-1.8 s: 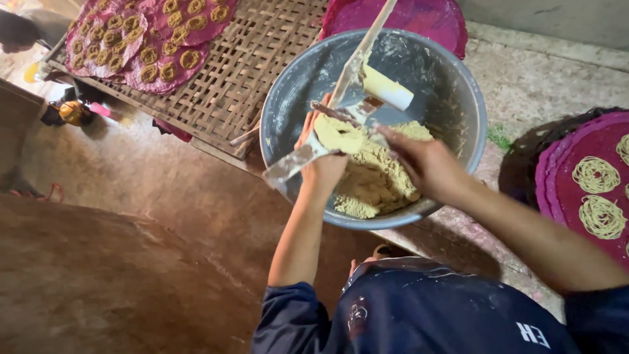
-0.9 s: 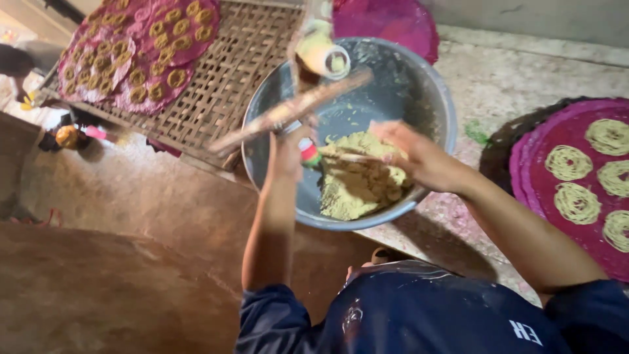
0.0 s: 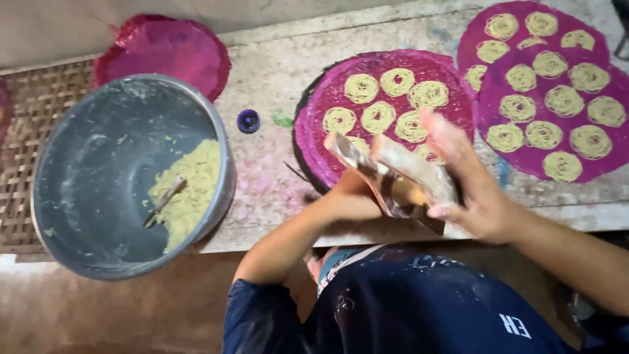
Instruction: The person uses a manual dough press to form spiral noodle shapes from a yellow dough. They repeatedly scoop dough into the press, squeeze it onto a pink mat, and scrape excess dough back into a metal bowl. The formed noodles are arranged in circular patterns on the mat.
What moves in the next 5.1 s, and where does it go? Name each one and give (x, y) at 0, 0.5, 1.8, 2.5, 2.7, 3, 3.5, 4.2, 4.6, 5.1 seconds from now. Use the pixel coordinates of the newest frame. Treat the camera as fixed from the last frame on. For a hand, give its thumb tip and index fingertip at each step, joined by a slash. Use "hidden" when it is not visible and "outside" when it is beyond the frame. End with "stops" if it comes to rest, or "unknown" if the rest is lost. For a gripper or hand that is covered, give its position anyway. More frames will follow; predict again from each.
wooden dough press: (403, 185) (557, 89) (381, 124) (363, 130) (369, 120) (367, 124) (374, 118) (392, 101) (491, 28) (433, 18)
dark pink round mesh mat: (385, 118) (388, 120) (369, 95) (369, 95) (369, 95) (369, 95) (369, 95) (369, 95) (376, 106) (388, 114)
round black tray with stacked pink mats: (383, 126) (386, 124) (371, 100) (371, 100) (371, 100) (371, 100) (371, 100) (371, 100) (376, 104) (414, 119)
left hand: (409, 208)/(417, 165) (351, 181)/(311, 176) (307, 88)/(310, 74) (289, 98)/(297, 94) (295, 91)/(304, 87) (294, 94)/(303, 92) (299, 93)/(308, 88) (313, 131)/(316, 125) (312, 162)/(305, 150) (332, 162)/(324, 146)
right hand: (431, 212)/(428, 144) (547, 167)/(527, 124) (416, 118)/(423, 155) (384, 124)/(406, 158) (388, 114)/(412, 143) (385, 117)/(406, 147) (391, 114)/(414, 140) (413, 112)/(414, 132) (483, 54)/(482, 57) (444, 39)/(466, 11)

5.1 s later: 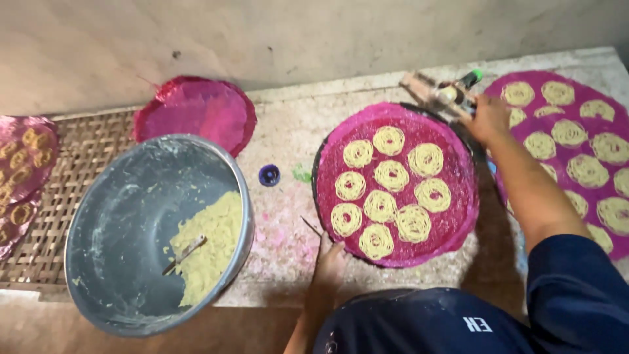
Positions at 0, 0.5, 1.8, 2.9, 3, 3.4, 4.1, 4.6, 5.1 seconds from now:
wooden dough press: (442, 95) (439, 107) (439, 107) (439, 107) (439, 107) (439, 107) (439, 107) (439, 107) (447, 116)
dark pink round mesh mat: (395, 187) (395, 187) (422, 198) (567, 231) (568, 248) stops
round black tray with stacked pink mats: (395, 185) (395, 185) (395, 185) (395, 185) (395, 185) (437, 213) (345, 151) (385, 182) (387, 188)
blue plastic plate: hidden hidden hidden (368, 225) (368, 225) (401, 213) (450, 195) hidden hidden
left hand: (343, 242)/(334, 221) (350, 235)/(352, 214) (357, 171)/(354, 165) (547, 167)/(546, 154) (492, 159)/(493, 142) (376, 236)/(359, 215) (293, 211)/(291, 199) (329, 223)/(322, 215) (340, 232)/(329, 223)
right hand: (455, 119)/(476, 94) (485, 129)/(485, 130) (495, 202)/(502, 200) outside (624, 265)/(618, 257) (514, 238)/(527, 217) (459, 205)/(465, 185) (464, 144)/(469, 123) (471, 141)/(483, 123)

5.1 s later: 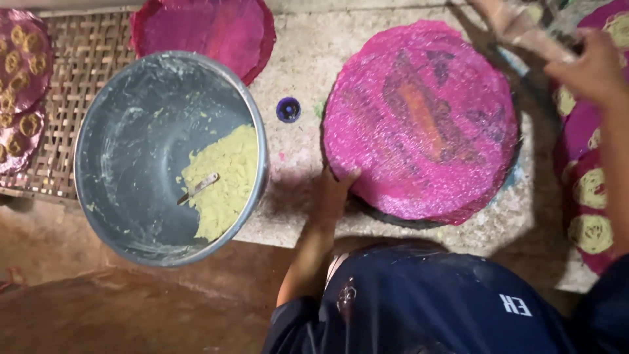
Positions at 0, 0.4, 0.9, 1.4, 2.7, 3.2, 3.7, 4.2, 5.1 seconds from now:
wooden dough press: (526, 25) (499, 77) (396, 127) (380, 118) (390, 101) (380, 108) (365, 93) (363, 84) (374, 66)
left hand: (358, 173)/(346, 160) (346, 110)/(337, 83) (307, 93)/(337, 92) (301, 87)/(326, 89) (367, 132)/(371, 114) (312, 67)/(324, 63) (298, 65)/(309, 76) (296, 46)/(305, 62) (352, 99)/(353, 80)
right hand: (547, 66)/(574, 38) (545, 142)/(526, 144) (438, 132)/(457, 169) (423, 125)/(447, 158) (429, 111)/(438, 127) (421, 104)/(432, 138) (400, 95)/(415, 110) (403, 86)/(423, 108) (415, 73)/(422, 83)

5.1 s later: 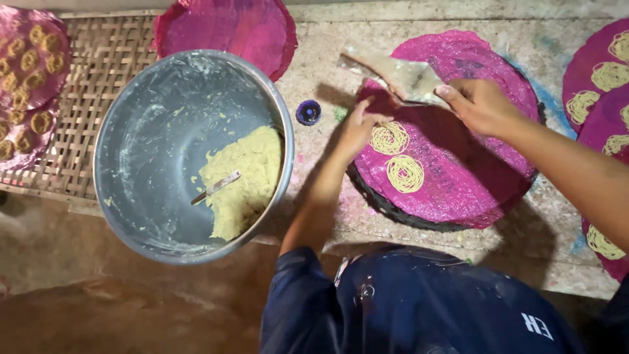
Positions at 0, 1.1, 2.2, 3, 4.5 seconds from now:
wooden dough press: (405, 81) (372, 278) (184, 204) (174, 203) (128, 178)
left hand: (375, 112)/(377, 94) (336, 264)/(339, 246) (199, 236)/(183, 186) (189, 213)/(175, 186) (144, 182)/(117, 167)
right hand: (443, 89)/(448, 100) (417, 290)/(395, 270) (195, 177)/(194, 160) (149, 220)/(137, 212) (242, 197)/(249, 194)

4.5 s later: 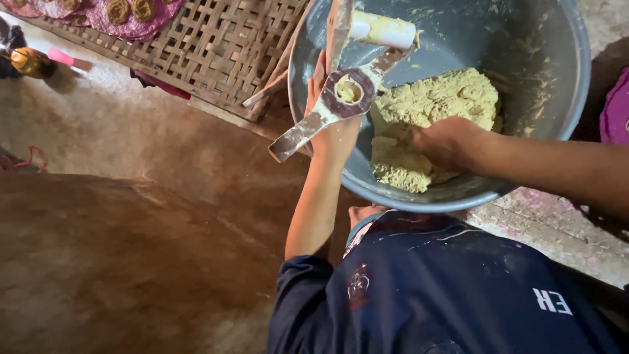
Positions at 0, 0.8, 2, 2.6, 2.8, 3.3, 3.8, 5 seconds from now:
wooden dough press: (349, 84) (385, 104) (387, 98) (363, 69) (371, 69) (344, 54) (548, 203) outside
small dough spatula: (405, 133) (475, 129) (427, 106) (411, 137) (437, 106) (406, 152) stops
round black tray with stacked pink mats: (617, 113) (617, 113) (617, 113) (617, 113) (617, 113) (617, 113) (617, 113) outside
left hand: (361, 94)/(346, 67) (385, 130)/(381, 74) (398, 128)/(383, 67) (375, 89)/(355, 40) (381, 96)/(371, 55) (357, 93)/(355, 66) (504, 217)/(516, 183) (554, 86)/(553, 74)
right hand: (427, 144)/(431, 143) (519, 132)/(496, 125) (485, 124)/(476, 101) (431, 152)/(426, 124) (448, 130)/(443, 101) (441, 160)/(431, 135) outside outside

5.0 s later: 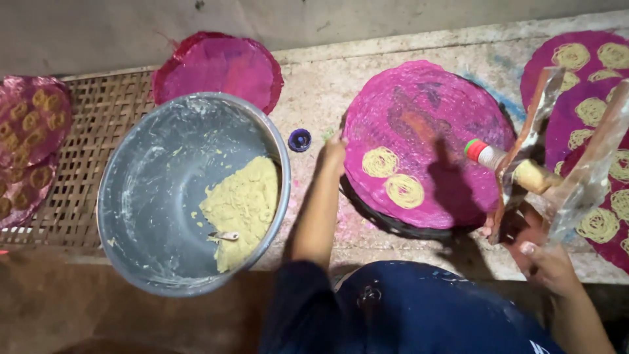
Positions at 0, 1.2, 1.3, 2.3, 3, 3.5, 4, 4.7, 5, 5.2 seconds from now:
wooden dough press: (536, 172) (405, 160) (395, 160) (390, 150) (401, 145) (407, 150) (391, 127) (385, 109) (394, 113) (390, 101)
left hand: (346, 138)/(346, 129) (323, 119)/(339, 113) (324, 119)/(335, 117) (318, 110)/(330, 106) (359, 136)/(375, 143) (331, 120)/(358, 99) (318, 86)/(333, 93) (314, 73)/(329, 80) (320, 77)/(334, 83) (318, 64)/(335, 66)
right hand: (520, 242)/(519, 206) (447, 180)/(451, 210) (435, 181)/(441, 210) (420, 165)/(437, 198) (436, 155)/(440, 175) (449, 161)/(446, 191) (417, 131)/(428, 161) (413, 113)/(428, 136) (420, 116)/(434, 137) (419, 108)/(433, 128)

